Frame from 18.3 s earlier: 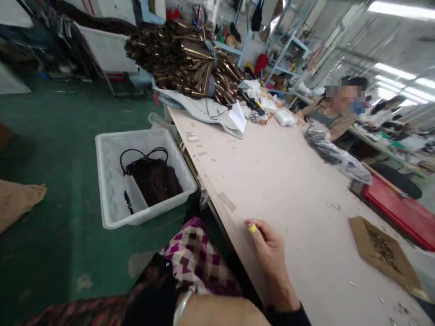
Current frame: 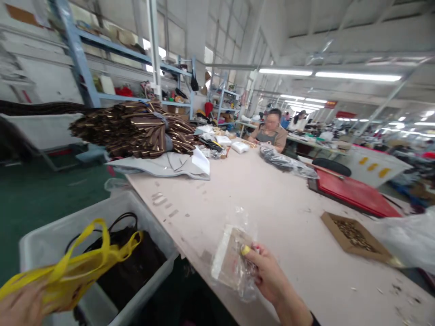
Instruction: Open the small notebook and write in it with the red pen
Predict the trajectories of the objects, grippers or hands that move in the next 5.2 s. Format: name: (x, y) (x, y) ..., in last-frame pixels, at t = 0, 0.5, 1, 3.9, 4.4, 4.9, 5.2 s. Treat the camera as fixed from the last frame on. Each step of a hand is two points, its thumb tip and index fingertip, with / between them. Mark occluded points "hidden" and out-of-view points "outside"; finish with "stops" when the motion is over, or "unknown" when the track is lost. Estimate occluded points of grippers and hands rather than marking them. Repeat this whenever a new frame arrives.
small notebook: (231, 257) (233, 263) (264, 315) outside (319, 282) (304, 268) (300, 275)
red pen: hidden hidden (304, 278) outside hidden hidden hidden
clear plastic wrapper bag: (235, 254) (223, 256) (250, 304) outside (230, 223) (210, 170) (208, 181)
right hand: (242, 249)/(245, 255) (254, 255)/(245, 258) (285, 284)/(277, 285) outside (339, 284)/(324, 284) (310, 253)/(313, 260) (301, 255)/(309, 267)

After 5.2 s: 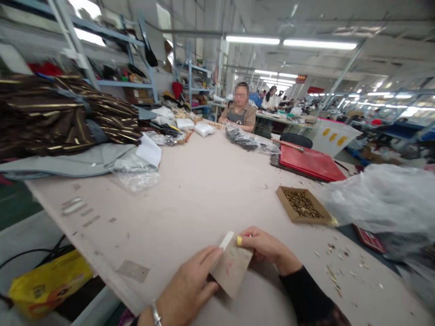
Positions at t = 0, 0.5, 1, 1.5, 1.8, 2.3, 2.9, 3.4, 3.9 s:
small notebook: (232, 264) (230, 240) (230, 245) (228, 239) (230, 241) (227, 241) (217, 244) (210, 251) (209, 269)
red pen: hidden hidden hidden hidden (244, 226) (249, 228) (251, 231) (244, 241) (242, 238)
right hand: (233, 242)/(244, 250) (234, 233)/(232, 227) (234, 229)/(229, 224) (230, 230)/(227, 220) (235, 234)/(227, 219) (239, 238)/(230, 221) (241, 245)/(233, 228) (235, 258)/(225, 244) (232, 249)/(228, 247)

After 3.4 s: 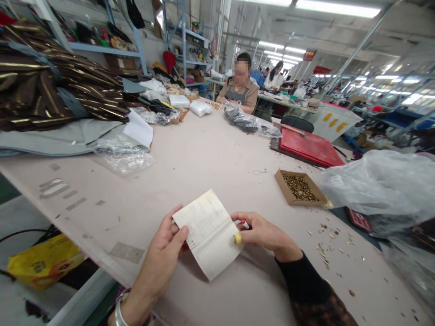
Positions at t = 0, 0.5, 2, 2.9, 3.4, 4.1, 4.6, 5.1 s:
small notebook: (207, 234) (206, 251) (182, 227) (184, 223) (194, 206) (193, 227) stops
red pen: (243, 224) (240, 221) (229, 233) (225, 231) (231, 235) (227, 233) (229, 231) (242, 226)
left hand: (191, 221)/(182, 207) (194, 221)/(190, 201) (180, 255)/(178, 233) (175, 255)/(163, 219) (177, 234)/(168, 198) (200, 252)/(205, 235) (190, 259)/(204, 246) (187, 262)/(200, 252)
right hand: (233, 240)/(222, 227) (230, 232)/(226, 230) (205, 240)/(209, 235) (210, 238)/(213, 236) (221, 231)/(222, 227) (213, 238)/(211, 232) (214, 236)/(212, 232) (230, 223)/(225, 219)

